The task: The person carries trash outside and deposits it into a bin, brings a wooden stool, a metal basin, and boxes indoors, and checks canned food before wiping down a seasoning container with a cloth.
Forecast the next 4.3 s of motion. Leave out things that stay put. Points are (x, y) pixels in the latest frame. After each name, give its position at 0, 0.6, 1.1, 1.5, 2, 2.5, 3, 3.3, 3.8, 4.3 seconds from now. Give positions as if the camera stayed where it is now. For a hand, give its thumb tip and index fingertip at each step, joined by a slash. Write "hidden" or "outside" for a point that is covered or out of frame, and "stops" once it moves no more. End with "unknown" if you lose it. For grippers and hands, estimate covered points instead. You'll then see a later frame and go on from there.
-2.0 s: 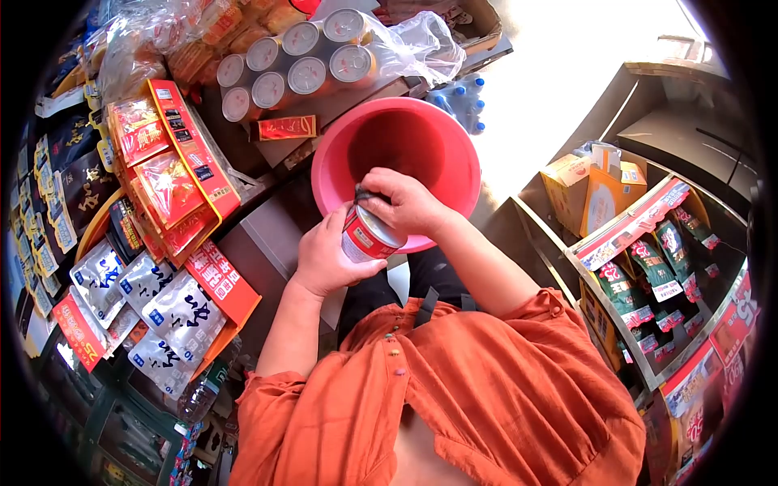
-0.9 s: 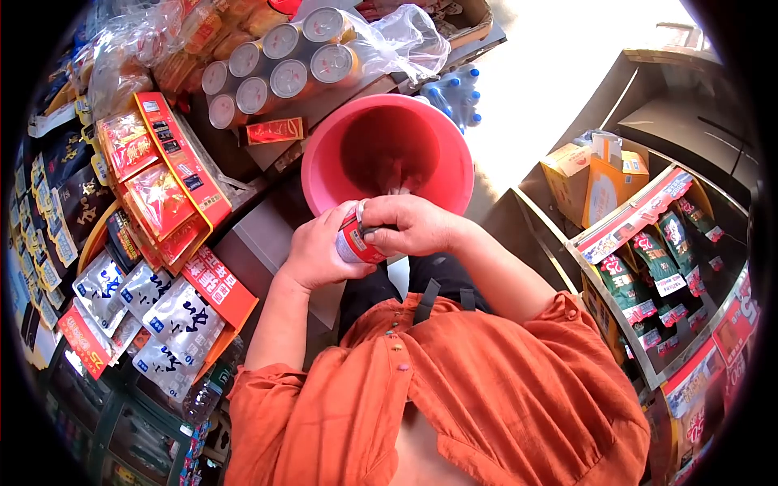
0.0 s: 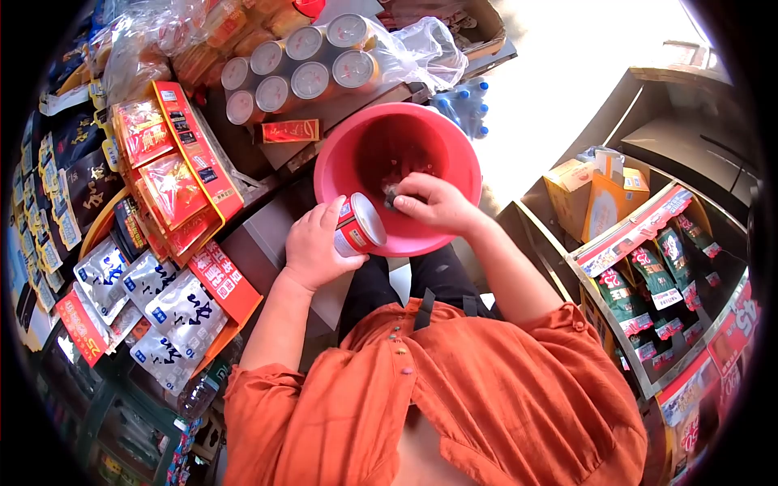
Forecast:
red and white seasoning can: (357, 226) (374, 210) (379, 232) (365, 270) (346, 335) (317, 384) (301, 405) (300, 409) (307, 413) (311, 413)
left hand: (361, 256)/(346, 198) (380, 241)/(354, 182) (389, 266)/(364, 201) (385, 305)/(349, 232) (364, 363)/(328, 302) (335, 405)/(304, 360) (322, 424)/(290, 386) (319, 424)/(287, 393) (328, 430)/(296, 395) (333, 429)/(298, 395)
right hand: (397, 204)/(394, 197) (394, 187)/(389, 189) (386, 191)/(387, 184) (382, 313)/(374, 273) (353, 380)/(349, 370) (319, 426)/(316, 431) (300, 443)/(295, 445) (295, 443)/(295, 445) (305, 448)/(311, 449) (308, 444)/(319, 449)

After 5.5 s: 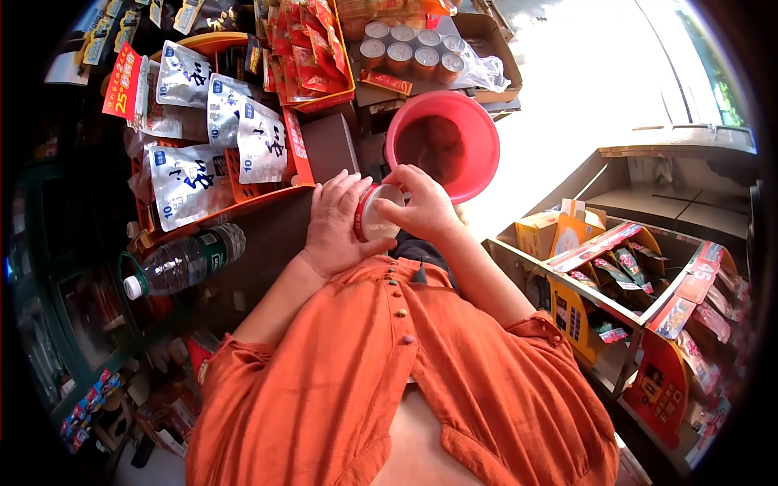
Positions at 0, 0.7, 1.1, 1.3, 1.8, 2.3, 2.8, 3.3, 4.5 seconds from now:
red and white seasoning can: (376, 214) (369, 214) (368, 214) (367, 213) (366, 213) (366, 213) (367, 211) (361, 206) (368, 204)
left hand: (389, 242)/(369, 178) (374, 233)/(368, 182) stops
right hand: (386, 203)/(391, 182) (383, 198)/(389, 191) (383, 198)/(387, 189) (384, 197)/(386, 185) (387, 195)/(387, 186) (386, 198)/(388, 187) (383, 197)/(391, 186) (398, 194)/(392, 190) (394, 181)/(395, 179)

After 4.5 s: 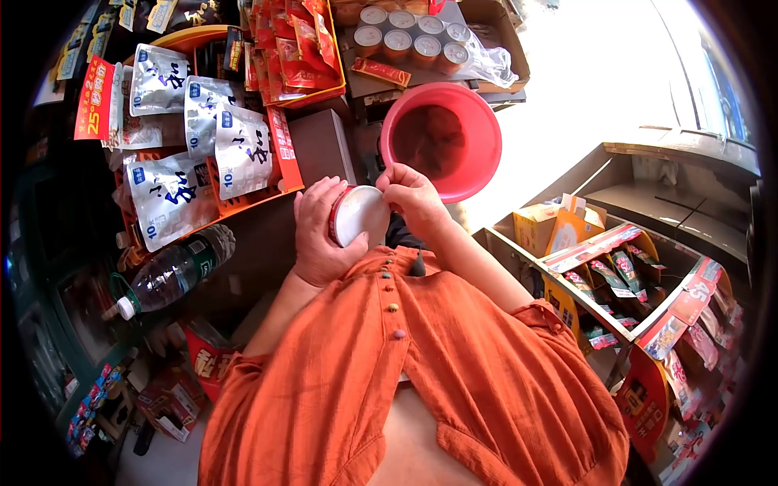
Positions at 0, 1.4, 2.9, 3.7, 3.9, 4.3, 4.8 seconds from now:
red and white seasoning can: (356, 219) (369, 201) (456, 172) (457, 179) (475, 184) (480, 189) (483, 191)
small gray scouring cloth: hidden hidden hidden (482, 150) (479, 155) (466, 143) (482, 157)
left hand: (358, 235)/(345, 187) (385, 240)/(359, 170) (468, 170)/(449, 155) (463, 159)/(447, 161) (485, 178)/(465, 168) (488, 182)/(471, 173) (491, 192)/(478, 175)
right hand: (385, 191)/(386, 189) (448, 140)/(452, 133) (456, 130)/(451, 126) (490, 171)/(488, 164) (482, 173)/(482, 167) (471, 155)/(471, 152) (483, 168)/(483, 166)

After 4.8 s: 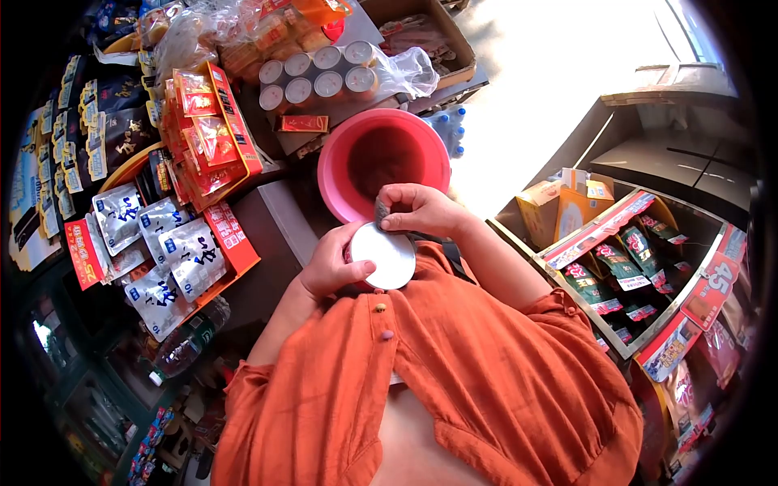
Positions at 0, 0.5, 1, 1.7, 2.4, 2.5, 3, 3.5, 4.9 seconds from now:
red and white seasoning can: (379, 256) (380, 262) (372, 262) (363, 269) (349, 239) (355, 235) (357, 236) (340, 239) (216, 382)
small gray scouring cloth: (382, 211) (368, 215) (367, 217) (388, 170) (377, 194) (375, 200) (389, 178) hidden hidden
left hand: (374, 266)/(384, 231) (374, 273)/(380, 238) (368, 280)/(371, 238) (366, 299)/(359, 236) (353, 253)/(345, 217) (360, 247)/(352, 213) (341, 219)/(360, 209) (284, 215)/(355, 212) (200, 373)/(215, 372)
right hand: (384, 225)/(386, 220) (376, 226)/(376, 223) (374, 231)/(378, 226) (393, 175)/(392, 168) (387, 202)/(385, 203) (379, 211)/(377, 211) (389, 175)/(390, 176) (392, 169)/(390, 154) (274, 330)/(278, 319)

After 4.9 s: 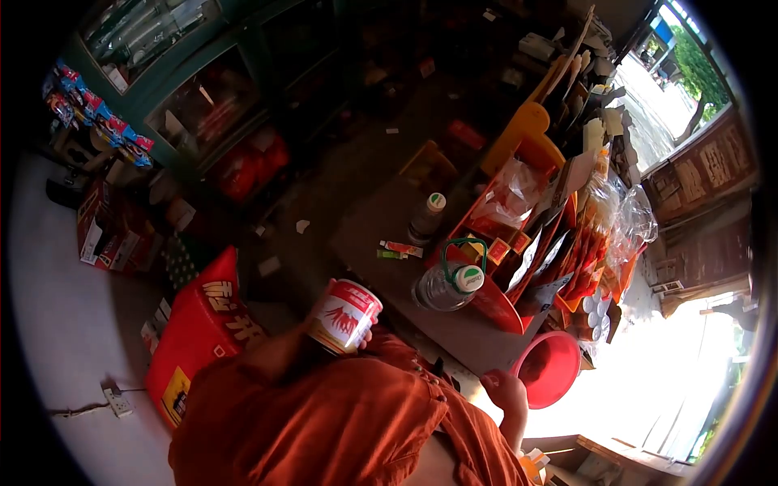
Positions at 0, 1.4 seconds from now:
red and white seasoning can: (345, 317) (296, 73)
left hand: (334, 280)/(377, 319) (280, 57)/(308, 71)
right hand: (485, 378)/(489, 374) (354, 94)/(355, 99)

